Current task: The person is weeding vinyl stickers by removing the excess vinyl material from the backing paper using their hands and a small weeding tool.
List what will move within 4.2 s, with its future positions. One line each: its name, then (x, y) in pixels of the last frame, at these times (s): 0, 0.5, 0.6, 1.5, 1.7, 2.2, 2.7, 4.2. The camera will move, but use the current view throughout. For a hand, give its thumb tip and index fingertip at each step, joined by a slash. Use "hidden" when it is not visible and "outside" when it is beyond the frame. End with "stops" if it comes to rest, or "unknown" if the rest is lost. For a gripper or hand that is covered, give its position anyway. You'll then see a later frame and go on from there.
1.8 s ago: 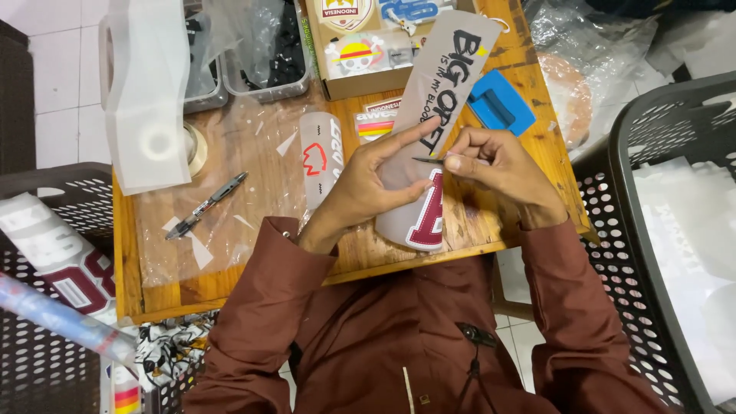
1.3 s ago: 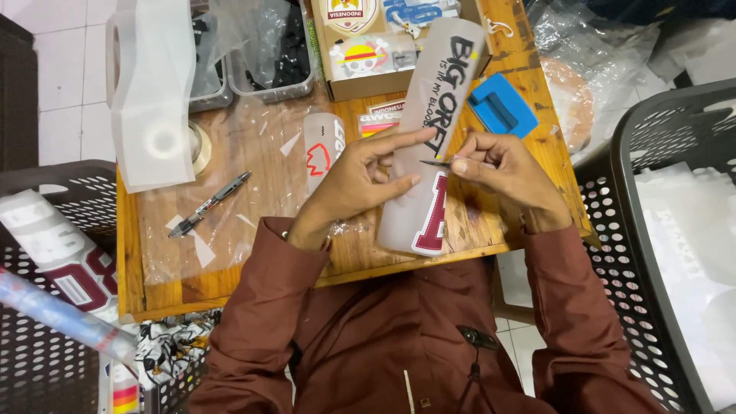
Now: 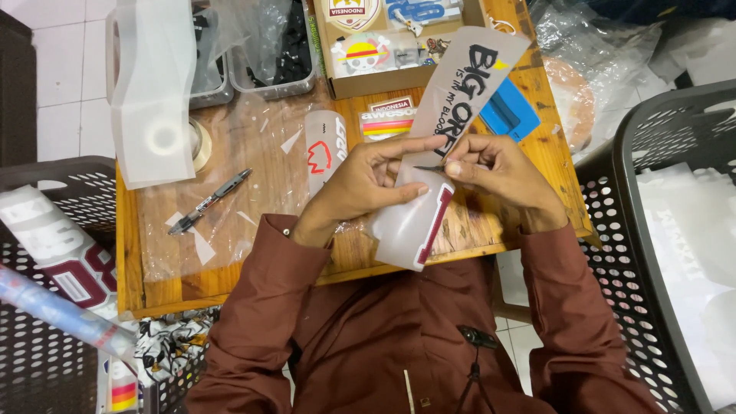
translucent sheet with black BIG ORET lettering: (469, 90) (474, 93) (473, 90) (441, 86) (473, 103) (516, 123) (483, 142) (309, 190)
translucent sheet with maroon letter B: (414, 221) (410, 221) (411, 221) (385, 219) (413, 223) (407, 228) (288, 234) (247, 269)
pink thread snips: (437, 169) (432, 168) (432, 168) (470, 157) (458, 161) (420, 173) stops
left hand: (425, 192)/(442, 138) (431, 192)/(446, 140) (432, 192)/(446, 140) (409, 186)/(422, 126) (432, 196)/(453, 148) (421, 201)/(436, 147) (240, 240)/(195, 186) (204, 278)/(161, 254)
right hand: (446, 169)/(442, 168) (442, 170)/(439, 166) (442, 169)/(439, 168) (464, 159)/(475, 149) (516, 129)/(495, 114) (510, 143)/(517, 111) (485, 163)/(495, 119) (301, 171)/(294, 162)

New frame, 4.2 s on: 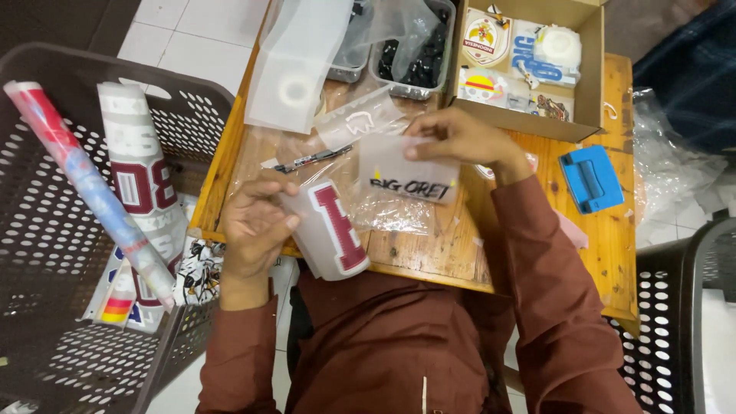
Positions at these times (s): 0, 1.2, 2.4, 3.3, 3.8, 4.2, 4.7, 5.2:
translucent sheet with black BIG ORET lettering: (408, 182) (496, 103) (496, 91) (517, 100) (504, 94) (494, 96) (484, 98) (493, 93)
translucent sheet with maroon letter B: (330, 230) (373, 109) (361, 120) stops
translucent sheet with red crown and white lettering: (359, 121) (497, 72) (479, 102) (455, 96) (477, 88) (479, 87) (481, 90) (494, 83)
left hand: (295, 222)/(274, 187) (386, 154)/(424, 149) (451, 82)/(463, 66) (450, 74)/(466, 58) (460, 86)/(465, 54) (466, 102)/(455, 57) (459, 105)/(459, 60) (452, 86)/(455, 54)
right hand: (410, 163)/(405, 153) (529, 91)/(531, 100) (510, 98)/(518, 85) (532, 101)/(540, 81) (520, 94)/(525, 88) (509, 101)/(515, 86) (500, 106)/(508, 89) (512, 98)/(529, 68)

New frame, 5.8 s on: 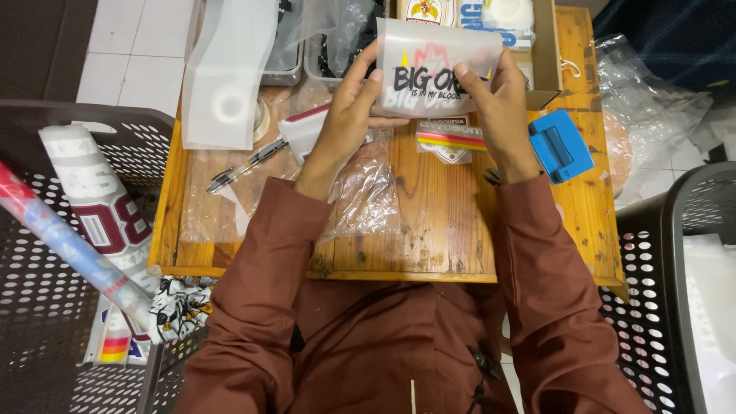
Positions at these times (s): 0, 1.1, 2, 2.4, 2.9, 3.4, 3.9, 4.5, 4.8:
translucent sheet with black BIG ORET lettering: (437, 71) (429, 75) (423, 77) (418, 76) (424, 78) (425, 77) (428, 78) (435, 82) (435, 84)
left hand: (381, 75)/(384, 43) (385, 77)/(383, 40) (393, 84)/(376, 34) (395, 84)/(374, 30) (399, 87)/(379, 36) (403, 88)/(386, 36) (403, 93)/(385, 40) (392, 80)/(387, 48) (391, 80)/(390, 61)
right hand: (460, 66)/(467, 43) (432, 86)/(460, 48) (447, 79)/(463, 63) (481, 59)/(504, 36) (518, 297)/(484, 359) (596, 299)/(549, 373) (484, 70)/(483, 59) (469, 77)/(497, 58) (470, 77)/(496, 56)

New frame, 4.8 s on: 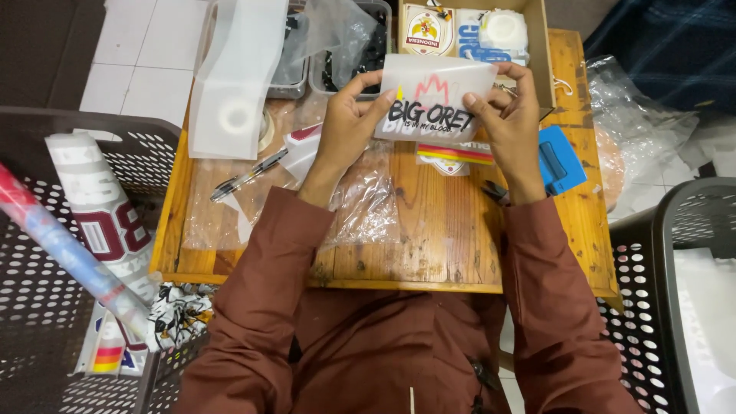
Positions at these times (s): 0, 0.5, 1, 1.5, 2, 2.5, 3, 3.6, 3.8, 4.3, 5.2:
left hand: (393, 97)/(392, 79) (401, 108)/(391, 79) (400, 110)/(390, 74) (400, 114)/(389, 71) (398, 107)/(391, 73) (388, 104)/(391, 75) (389, 107)/(391, 76) (389, 109)/(383, 60) (391, 109)/(386, 57) (399, 109)/(396, 72) (405, 113)/(394, 72)
right hand: (468, 96)/(493, 76) (465, 96)/(490, 76) (464, 99)/(489, 75) (463, 101)/(489, 74) (467, 96)/(491, 73) (465, 98)/(490, 73) (467, 99)/(491, 72) (467, 101)/(476, 89) (466, 101)/(475, 98) (462, 102)/(471, 93) (463, 101)/(475, 92)

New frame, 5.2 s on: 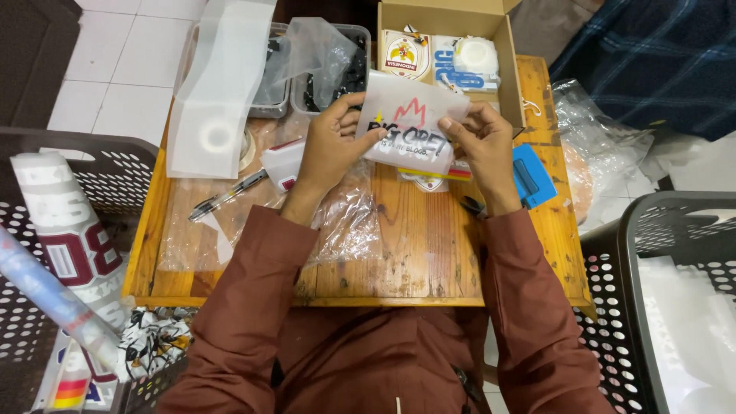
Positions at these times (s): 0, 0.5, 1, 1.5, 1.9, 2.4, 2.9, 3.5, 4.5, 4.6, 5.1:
translucent sheet with black BIG ORET lettering: (412, 127) (411, 129) (413, 135) (400, 165) (337, 199) (334, 188) (340, 183) (328, 192) (384, 132) (384, 119) (371, 133)
translucent sheet with maroon letter B: (283, 162) (283, 162) (283, 162) (262, 127) (214, 116) (245, 137) (279, 136) (239, 159) (272, 154) stops
translucent sheet with red crown and white lettering: (409, 116) (409, 119) (410, 126) (394, 156) (332, 189) (329, 178) (335, 167) (324, 181) (384, 120) (386, 105) (372, 126)
straw-hat skull sticker: (403, 78) (403, 78) (403, 78) (403, 78) (403, 78) (403, 78) (403, 78) (403, 78) hidden hidden (410, 99)
left hand: (386, 133)/(375, 94) (368, 114)/(367, 87) (322, 171)/(318, 122) (245, 142)/(225, 97) (184, 128)/(193, 87) (222, 143)/(231, 102) (250, 148)/(261, 101) (217, 185)/(209, 130) (368, 160)/(360, 126) (373, 129)/(370, 110) (351, 133)/(357, 115)
right hand: (441, 121)/(452, 113) (442, 125)/(456, 125) (443, 128)/(455, 124) (421, 153)/(426, 138) (355, 185)/(356, 169) (356, 172)/(361, 149) (354, 162)/(361, 151) (351, 175)/(357, 146) (422, 121)/(442, 111) (426, 107)/(447, 101) (439, 102)/(444, 84)

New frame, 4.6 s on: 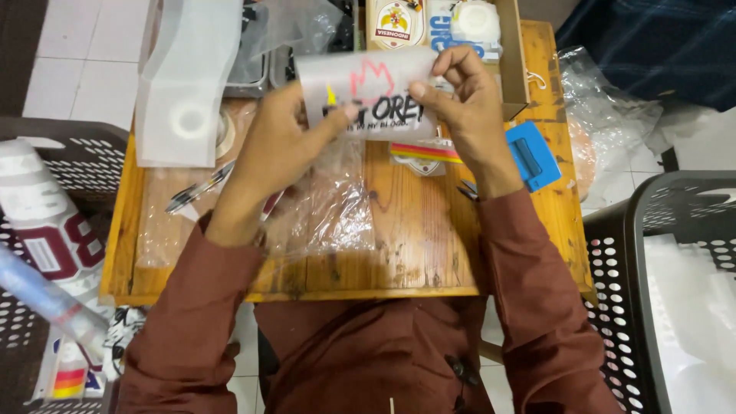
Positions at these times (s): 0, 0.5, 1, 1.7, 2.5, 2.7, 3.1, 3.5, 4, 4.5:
translucent sheet with black BIG ORET lettering: (368, 99) (356, 115) (381, 165) (379, 178) (354, 142) (352, 138) (351, 140) (345, 128) (363, 103) (354, 82)
translucent sheet with red crown and white lettering: (370, 83) (356, 107) (386, 157) (385, 173) (351, 130) (348, 126) (346, 126) (337, 115) (360, 97) (348, 71)
straw-hat skull sticker: hidden (401, 75) (404, 77) (463, 59) (471, 93) stops
blue rectangular plastic tool: (532, 156) (532, 156) (532, 156) (532, 156) (532, 156) (531, 166) (552, 146) (535, 101) (468, 53) (468, 53)
left hand: (356, 112)/(353, 89) (332, 116)/(339, 95) (363, 156)/(370, 147) (361, 168)/(373, 158) (328, 135)/(337, 110) (327, 133)/(335, 104) (326, 133)/(333, 106) (318, 123)/(329, 102) (338, 108)/(344, 82) (327, 93)/(328, 64)
right hand: (415, 85)/(439, 76) (433, 77)/(438, 55) (424, 75)/(427, 66) (456, 65)/(456, 62) (496, 122)/(503, 105) (531, 169)/(546, 146) (550, 152)/(570, 149) (543, 113)/(563, 108) (463, 88)/(465, 76) (459, 92)/(461, 84)

